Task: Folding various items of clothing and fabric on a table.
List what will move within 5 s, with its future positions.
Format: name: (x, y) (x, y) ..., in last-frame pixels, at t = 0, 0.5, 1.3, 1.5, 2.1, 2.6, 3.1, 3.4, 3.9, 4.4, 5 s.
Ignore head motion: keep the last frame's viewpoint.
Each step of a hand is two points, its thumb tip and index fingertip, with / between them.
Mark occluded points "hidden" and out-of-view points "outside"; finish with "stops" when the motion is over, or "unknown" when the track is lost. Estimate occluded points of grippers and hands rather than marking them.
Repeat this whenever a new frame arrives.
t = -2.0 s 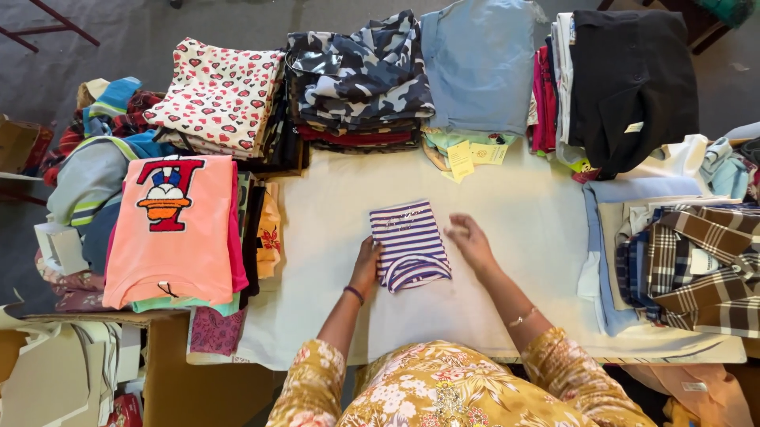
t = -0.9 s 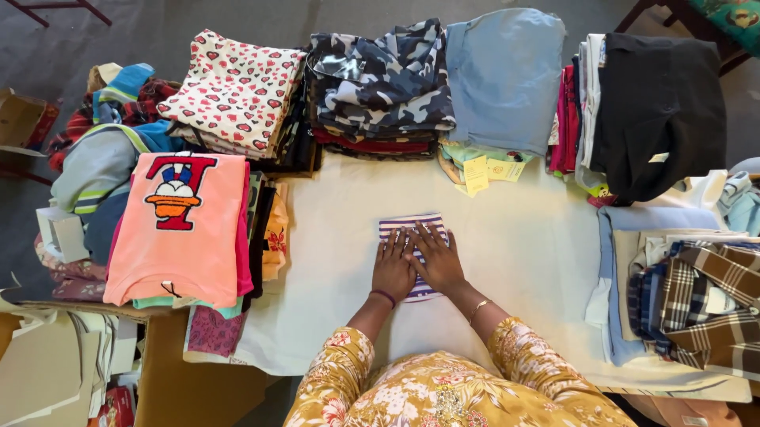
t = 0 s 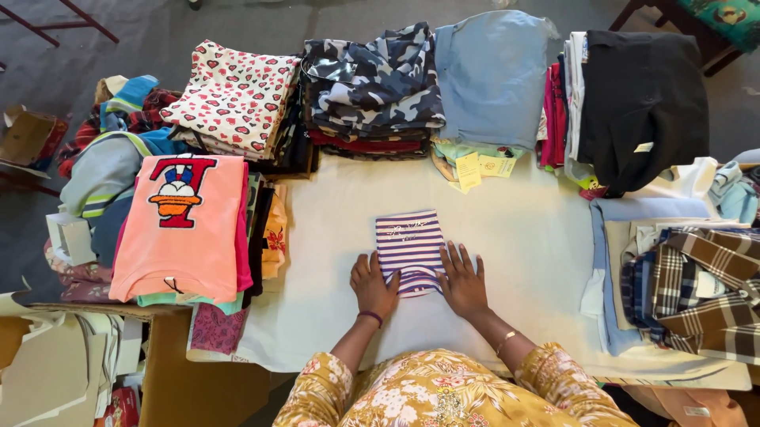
purple and white striped shirt: (411, 253) (408, 237) (312, 268) (247, 224) (191, 216) stops
pink polka dot pants: hidden hidden hidden hidden hidden outside outside outside (555, 332) (458, 284) (449, 194)
left hand: (399, 269)/(370, 248) (395, 264)/(398, 258) (303, 278)/(297, 252) (246, 243)/(233, 216) (174, 236)/(104, 242) (357, 301)/(352, 275) (355, 302)/(349, 276) (355, 302)/(351, 277) (352, 300)/(347, 275) (358, 273)/(357, 259) (321, 209)/(319, 207)
right hand: (439, 272)/(443, 245) (418, 277)/(411, 259) (489, 311)/(494, 288) (490, 311)/(495, 289) (492, 311)/(497, 288) (657, 402)/(658, 410) outside (644, 413)/(650, 404) (473, 329)/(470, 319) (490, 296)/(499, 276) (624, 271)/(626, 272)

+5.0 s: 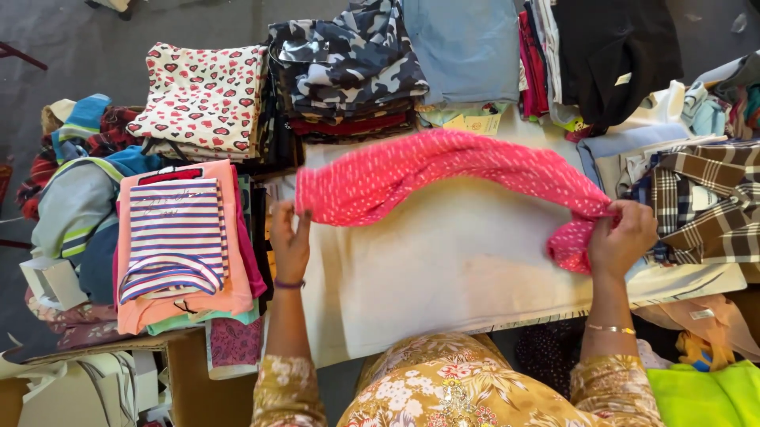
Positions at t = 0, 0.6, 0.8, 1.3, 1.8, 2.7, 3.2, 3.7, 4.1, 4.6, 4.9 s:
pink polka dot pants: (449, 157) (442, 229) (445, 229) (429, 274) (413, 224) (433, 217) (425, 224) (428, 234) (428, 220) (420, 196) (401, 197)
left hand: (306, 208)/(304, 206) (353, 273)/(349, 265) (403, 297)/(393, 255) (294, 266)/(299, 265) (260, 232)/(253, 213) (338, 207)/(325, 194) (367, 207)/(353, 176) (322, 201)/(319, 198) (277, 203)/(271, 212) (331, 246)/(316, 231) (245, 304)/(246, 295)
right hand: (604, 211)/(606, 212) (443, 271)/(437, 255) (437, 258)/(435, 246) (478, 322)/(460, 290) (530, 201)/(534, 187) (497, 204)/(503, 188) (473, 276)/(455, 251) (533, 288)/(520, 266) (583, 220)/(575, 217) (466, 223)/(463, 209) (413, 253)/(409, 240)

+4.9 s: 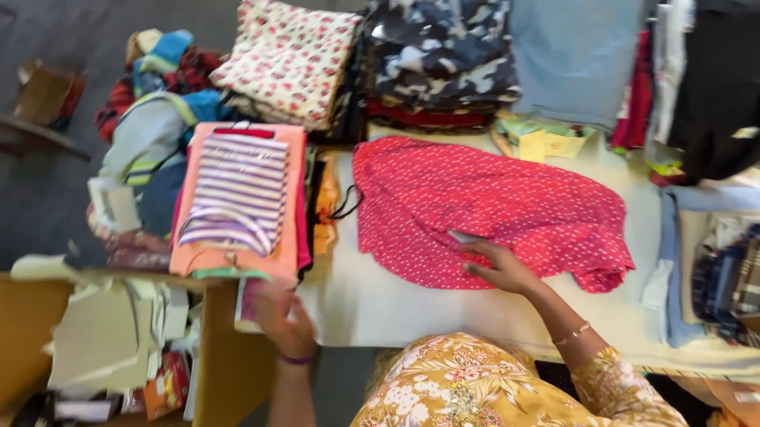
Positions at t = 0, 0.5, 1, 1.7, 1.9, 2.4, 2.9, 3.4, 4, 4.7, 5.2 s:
purple and white striped shirt: (239, 192) (239, 192) (241, 187) (232, 190) (237, 198) (231, 209) stops
pink polka dot pants: (489, 211) (489, 211) (489, 211) (489, 211) (489, 211) (489, 211) (489, 211) (489, 211) (489, 211) (480, 232) (466, 242)
stack of folded clothes with peach cartoon duck shirt: (241, 202) (248, 202) (242, 205) (235, 204) (238, 210) (234, 218) stops
left hand: (296, 289)/(298, 280) (159, 272)/(186, 252) (157, 252)/(178, 237) (167, 253)/(175, 244) (173, 263)/(176, 256) (363, 291)/(360, 288) (405, 280)/(402, 263) (402, 278)/(399, 264) (392, 276)/(395, 260) (324, 259)/(329, 252) (263, 235)/(263, 230)
right hand: (466, 270)/(463, 254) (257, 272)/(252, 212) (240, 240)/(227, 198) (242, 234)/(235, 199) (279, 188)/(272, 154) (443, 13)/outside (388, 2)/outside (401, 35)/(414, 3) (449, 306)/(448, 297) (513, 265)/(516, 258) (584, 316)/(580, 301)

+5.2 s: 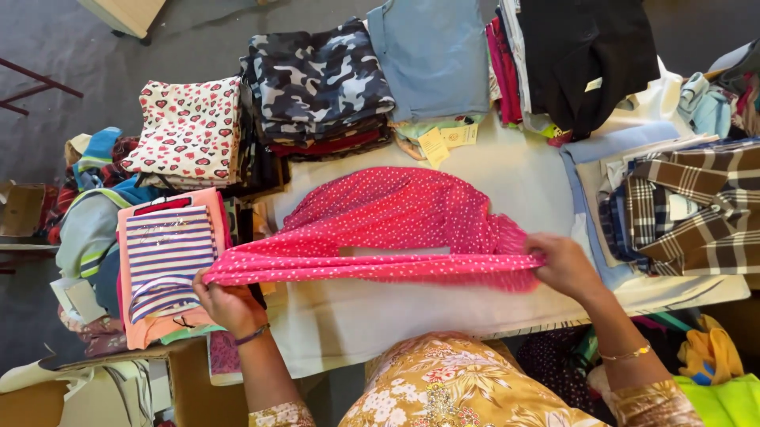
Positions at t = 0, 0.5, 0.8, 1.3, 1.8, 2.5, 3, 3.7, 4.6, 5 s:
pink polka dot pants: (386, 231) (398, 235) (393, 235) (388, 231) (373, 155) (392, 198) (401, 224) (405, 231) (401, 214) (398, 218)
left hand: (211, 271)/(210, 267) (227, 288)/(222, 286) (316, 269)/(308, 254) (325, 229)/(302, 219) (267, 210)/(250, 199) (353, 272)/(351, 260) (333, 309)/(338, 299) (341, 227)/(343, 216) (391, 263)/(370, 234) (392, 263)/(371, 233)
right hand: (526, 273)/(518, 260) (518, 262)/(513, 229) (478, 270)/(473, 243) (488, 236)/(476, 223) (531, 166)/(526, 151) (562, 224)/(557, 216) (567, 238)/(561, 230) (535, 198)/(545, 182) (511, 242)/(516, 217) (407, 269)/(402, 240)

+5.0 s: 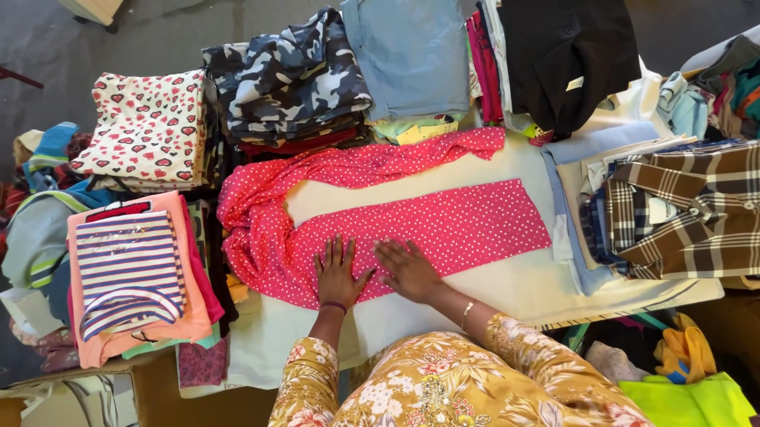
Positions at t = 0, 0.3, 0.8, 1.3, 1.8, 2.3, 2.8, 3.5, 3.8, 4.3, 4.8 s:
left hand: (373, 269)/(351, 238) (373, 269)/(351, 239) (371, 269)/(351, 239) (372, 269)/(351, 237) (371, 268)/(350, 238) (371, 270)/(351, 239) (370, 269)/(351, 242) (298, 230)/(296, 219) (345, 296)/(343, 286) (328, 228)/(299, 219) (302, 291)/(291, 283)
right hand: (388, 276)/(383, 246) (461, 223)/(470, 207) (388, 277)/(381, 247) (449, 223)/(459, 197) (456, 215)/(465, 187) (370, 184)/(374, 163) (382, 233)/(374, 226) (471, 179)/(471, 165) (509, 243)/(497, 219) (487, 231)/(500, 220) (520, 213)/(528, 205)

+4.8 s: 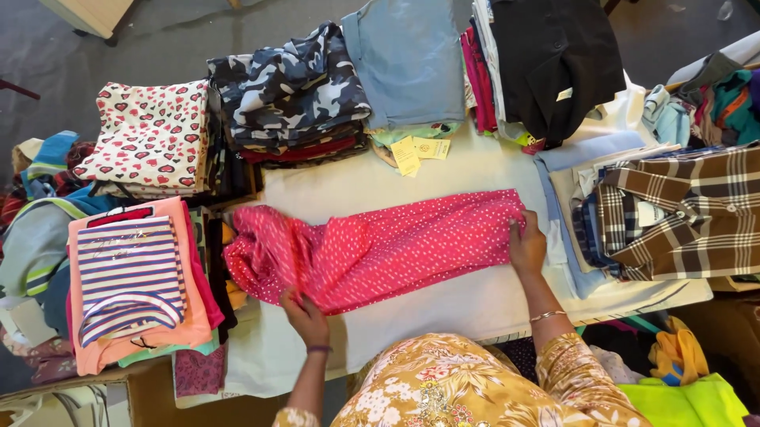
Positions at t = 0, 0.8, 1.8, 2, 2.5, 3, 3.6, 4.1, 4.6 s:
left hand: (300, 293)/(289, 285) (349, 238)/(343, 226) (334, 228)/(332, 222) (334, 226)/(333, 221) (388, 258)/(389, 243) (382, 256)/(367, 223) (380, 257)/(364, 224) (398, 294)/(399, 279) (405, 266)/(403, 260)
right hand: (514, 217)/(522, 210) (509, 227)/(517, 209) (496, 211)/(497, 202) (506, 201)/(507, 192) (422, 253)/(413, 238) (473, 242)/(491, 215) (521, 242)/(527, 229) (464, 269)/(466, 256) (437, 255)/(428, 240)

